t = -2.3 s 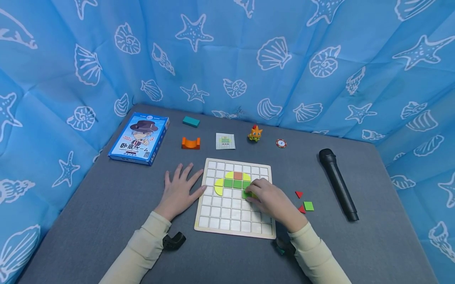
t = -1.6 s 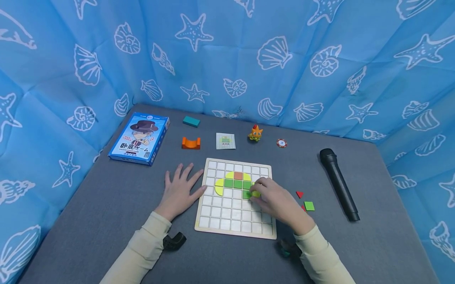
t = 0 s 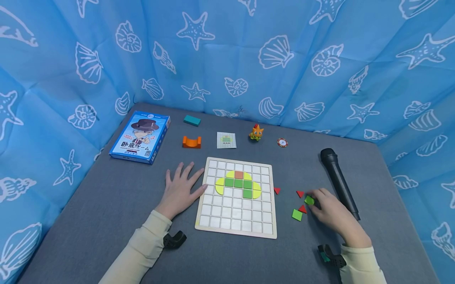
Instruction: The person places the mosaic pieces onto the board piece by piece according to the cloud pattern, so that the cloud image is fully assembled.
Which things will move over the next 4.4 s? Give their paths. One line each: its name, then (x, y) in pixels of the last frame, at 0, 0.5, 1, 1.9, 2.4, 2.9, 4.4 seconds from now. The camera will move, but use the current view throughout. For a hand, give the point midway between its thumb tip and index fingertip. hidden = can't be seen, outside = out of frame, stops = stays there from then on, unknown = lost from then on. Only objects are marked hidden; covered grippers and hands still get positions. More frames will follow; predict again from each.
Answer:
green square tile: (309, 200) (306, 200) (299, 199) (261, 194) (244, 192) (239, 192) (237, 193)
right hand: (312, 201) (310, 202) (303, 199) (265, 197) (249, 196) (244, 196) (243, 197)

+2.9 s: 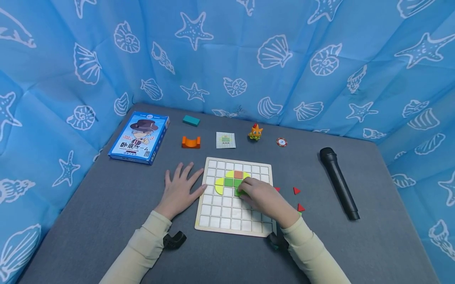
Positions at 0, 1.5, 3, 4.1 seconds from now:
green square tile: (297, 214) (297, 214) (296, 214) (285, 206)
right hand: (243, 195) (242, 197) (301, 213) (291, 207)

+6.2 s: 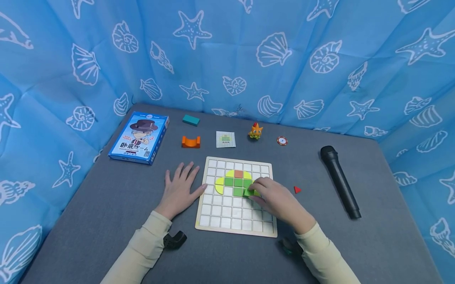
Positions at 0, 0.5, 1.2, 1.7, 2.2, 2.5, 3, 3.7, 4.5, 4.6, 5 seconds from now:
green square tile: (249, 192) (233, 191) (227, 191) stops
right hand: (254, 196) (239, 195) (232, 195) (233, 195) (232, 194) (233, 194) (245, 193) (292, 189) (300, 192) stops

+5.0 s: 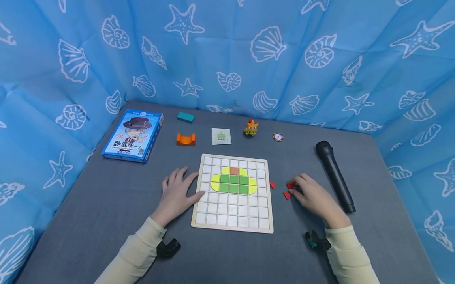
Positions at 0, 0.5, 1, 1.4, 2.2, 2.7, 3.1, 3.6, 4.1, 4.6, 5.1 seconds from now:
red triangle tile: (290, 185) (273, 185) (243, 191) (232, 196) (226, 199) stops
right hand: (294, 189) (277, 187) (248, 194) (236, 199) (229, 201) (227, 203) (226, 203) (227, 202) (227, 202) (251, 192) (283, 187)

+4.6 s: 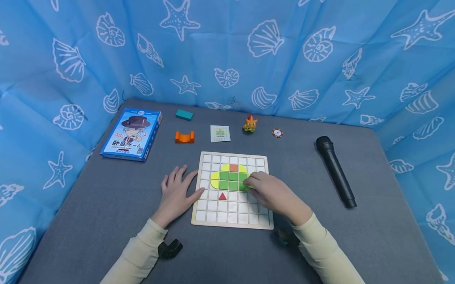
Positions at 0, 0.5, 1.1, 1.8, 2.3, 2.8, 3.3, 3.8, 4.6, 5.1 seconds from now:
red triangle tile: (273, 182) (273, 182) (273, 181) (275, 180) (264, 183) (243, 190) (235, 195) stops
right hand: (250, 189) (283, 183) (275, 183) (279, 181) (268, 183) (248, 192) (239, 198) (237, 199) (260, 189) (289, 192)

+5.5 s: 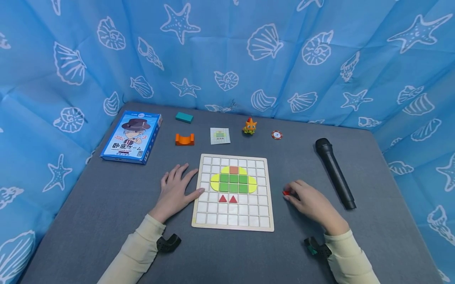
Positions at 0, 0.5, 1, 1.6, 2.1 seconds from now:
red triangle tile: (287, 192) (286, 193) (285, 193) (273, 194) hidden
right hand: (290, 195) (291, 192) (291, 193) (279, 193) unknown

